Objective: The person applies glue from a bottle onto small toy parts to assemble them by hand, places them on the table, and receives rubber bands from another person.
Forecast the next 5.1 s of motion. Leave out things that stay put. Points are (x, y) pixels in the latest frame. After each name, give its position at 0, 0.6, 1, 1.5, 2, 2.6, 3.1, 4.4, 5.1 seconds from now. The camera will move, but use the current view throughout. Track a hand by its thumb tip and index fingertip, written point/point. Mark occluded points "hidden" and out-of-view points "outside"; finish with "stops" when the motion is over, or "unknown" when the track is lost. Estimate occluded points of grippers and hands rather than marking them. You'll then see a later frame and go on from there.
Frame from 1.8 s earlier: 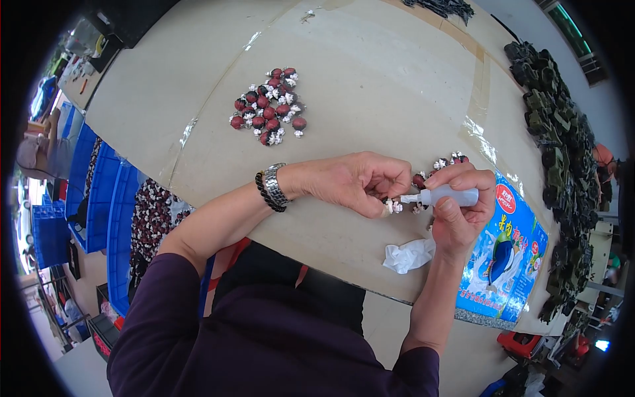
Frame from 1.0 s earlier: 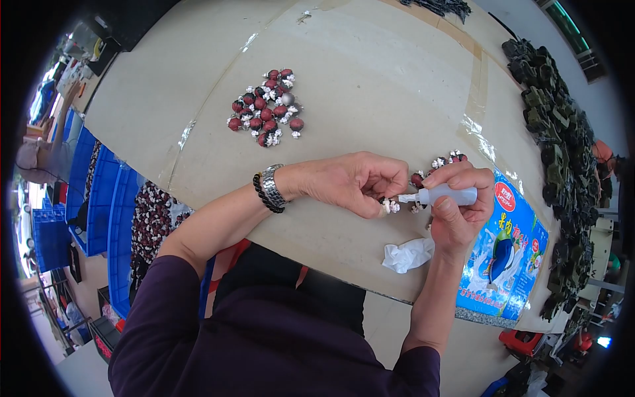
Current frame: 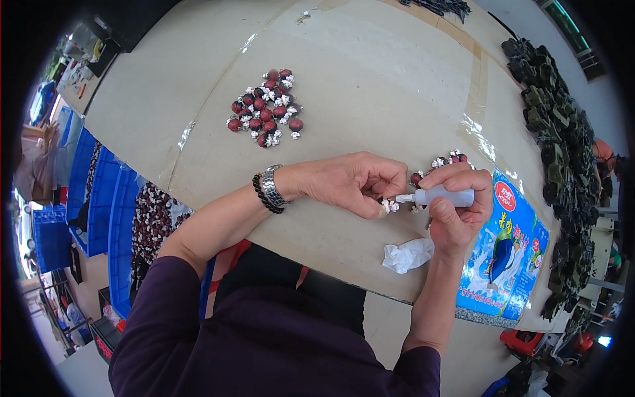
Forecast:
small white glue bottle: (446, 198) (449, 198) (470, 180) (451, 176) (428, 188) (430, 188) (431, 182) (442, 184) (442, 177)
small red and white toy figure: (388, 205) (390, 206) (390, 200) (403, 172) (402, 175) (404, 176) (405, 174) (406, 165) (402, 172)
left hand: (380, 215)/(377, 199) (382, 213)/(384, 193) (380, 210)/(388, 194) (400, 172)/(406, 167) (398, 164)/(398, 160) (393, 173)/(397, 165) (395, 169)/(394, 163) (406, 172)/(409, 159) (404, 183)/(401, 167)
right hand: (431, 200)/(452, 186) (436, 200)/(457, 186) (473, 189)/(483, 171) (437, 173)/(451, 155) (386, 186)/(407, 164) (393, 184)/(410, 170) (396, 175)/(412, 170) (415, 171)/(429, 161) (416, 170)/(440, 155)

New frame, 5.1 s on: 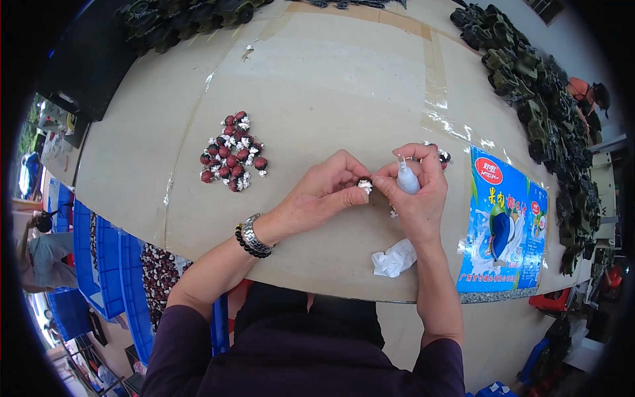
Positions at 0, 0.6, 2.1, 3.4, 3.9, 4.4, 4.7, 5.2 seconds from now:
small white glue bottle: (407, 178) (405, 178) (405, 179) hidden hidden hidden (457, 161) (450, 159)
small red and white toy figure: (365, 185) (365, 186) (367, 188) hidden hidden (341, 176) (347, 167) (359, 169)

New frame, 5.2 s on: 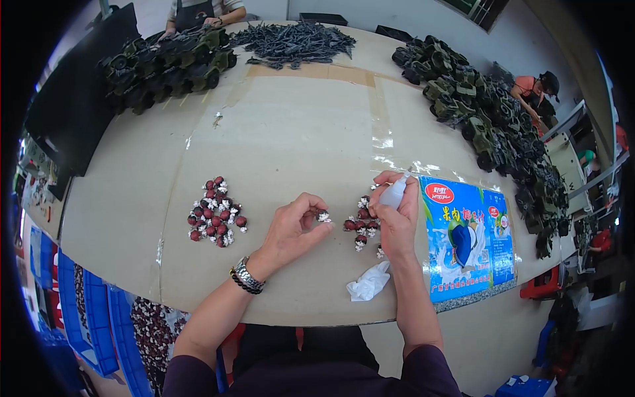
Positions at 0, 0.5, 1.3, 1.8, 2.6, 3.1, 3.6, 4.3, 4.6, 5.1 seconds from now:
small white glue bottle: (393, 194) (395, 193) (465, 206) (463, 246) (347, 200) (334, 214) (326, 220) (319, 225) (326, 222) (325, 224)
small red and white toy figure: (322, 215) (324, 218) (299, 217) hidden hidden hidden hidden hidden hidden hidden
blue cloth piece: (460, 243) (460, 243) (460, 243) (460, 234) (312, 207) (305, 206) (306, 215) (301, 218) (290, 209) (300, 218)
left hand: (329, 226)/(321, 209) (329, 227)/(323, 210) (296, 205)/(304, 197) (308, 215)/(302, 230) (300, 204)/(306, 206) (288, 193)/(295, 193) (295, 203)/(298, 200) (292, 203)/(296, 207) (280, 192)/(283, 199) (294, 202)/(298, 205)
right hand: (380, 205)/(392, 179) (383, 206)/(391, 180) (445, 208)/(459, 193) (459, 247)/(469, 247) (323, 201)/(330, 195) (319, 214)/(327, 205) (313, 221)/(320, 212) (307, 225)/(313, 215) (314, 222)/(320, 214) (313, 222)/(319, 216)

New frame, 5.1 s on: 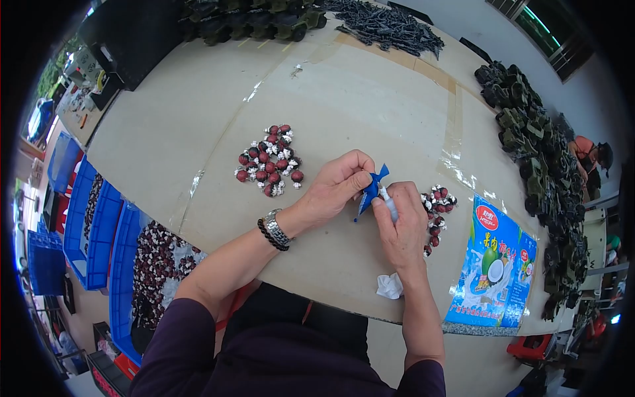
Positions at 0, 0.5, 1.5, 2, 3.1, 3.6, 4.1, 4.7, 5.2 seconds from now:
small white glue bottle: (390, 206) (388, 207) (471, 194) (413, 212) (416, 213) stops
small red and white toy figure: hidden hidden (364, 185) (377, 194) (385, 197) (388, 200) (390, 202) stops
blue cloth piece: (370, 192) (374, 190) (447, 185) (457, 193) stops
left hand: (371, 173)/(371, 178) (374, 178)/(372, 180) (366, 178)/(373, 167) (373, 196)/(375, 182) (381, 205)/(380, 189) (385, 212)/(384, 192) (386, 214)/(382, 194) (386, 220)/(382, 197) (386, 219)/(380, 200)
right hand: (379, 201)/(386, 197) (376, 201)/(385, 196) (452, 187)/(466, 184) (382, 206)/(396, 199) (388, 202)/(396, 199) (392, 203)/(399, 200) (392, 202)/(402, 200) (393, 205)/(400, 203) (394, 206)/(398, 204)

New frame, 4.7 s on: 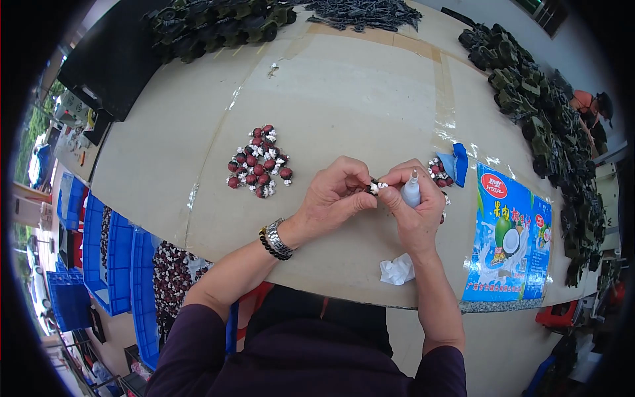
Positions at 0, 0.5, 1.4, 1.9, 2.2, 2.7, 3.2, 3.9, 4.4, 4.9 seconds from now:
small white glue bottle: (411, 192) (410, 189) (403, 181) (403, 188) (406, 191) (406, 189) (407, 189) (410, 192) (408, 188) (402, 189)
left hand: (373, 204)/(366, 181) (375, 203)/(365, 185) (370, 195)/(361, 179) (374, 206)/(363, 189) (372, 208)/(361, 189) (372, 208)/(362, 188) (373, 209)/(363, 191) (373, 207)/(363, 189) (372, 199)/(365, 187) (368, 207)/(357, 192)
right hand: (379, 187)/(387, 184) (381, 188)/(385, 186) (390, 186)/(401, 160) (379, 191)/(398, 171) (380, 191)/(401, 175) (379, 189)/(402, 173) (379, 190)/(401, 174) (379, 193)/(406, 176) (380, 190)/(405, 171) (380, 196)/(399, 169)

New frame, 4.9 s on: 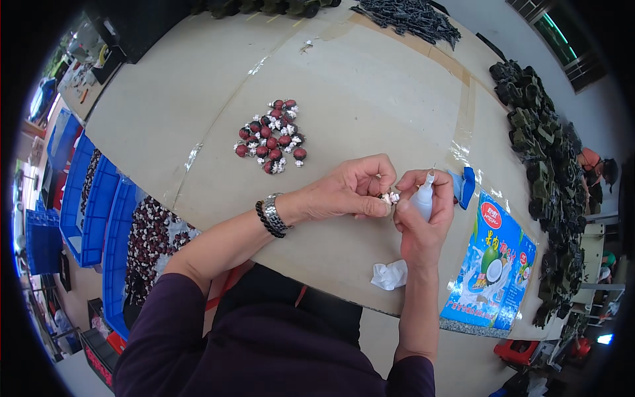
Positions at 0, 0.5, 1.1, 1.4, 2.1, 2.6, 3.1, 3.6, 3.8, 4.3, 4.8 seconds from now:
small white glue bottle: (423, 199) (441, 200) (436, 202) (436, 208) (436, 213) (435, 217) (433, 217) (435, 217) (437, 217) (458, 187) (430, 210)
small red and white toy figure: (390, 198) (383, 206) (384, 215) (383, 214) (383, 216) (383, 217) (383, 216) (383, 215) (384, 216) (392, 209) (395, 193)
left hand: (389, 210)/(380, 191) (383, 223)/(373, 200) (383, 230)/(374, 210) (383, 229)/(373, 208) (382, 229)/(375, 211) (382, 231)/(375, 211) (382, 229)/(377, 211) (382, 229)/(378, 209) (382, 229)/(380, 209) (391, 225)/(387, 202) (390, 189)/(397, 187)
right hand: (401, 201)/(424, 180) (432, 211)/(452, 188) (440, 201)/(446, 187) (434, 206)/(447, 193) (426, 208)/(445, 201) (422, 213)/(441, 206) (419, 213)/(440, 205) (420, 215)/(440, 207) (424, 215)/(443, 207) (455, 199)/(466, 172) (390, 204)/(411, 188)

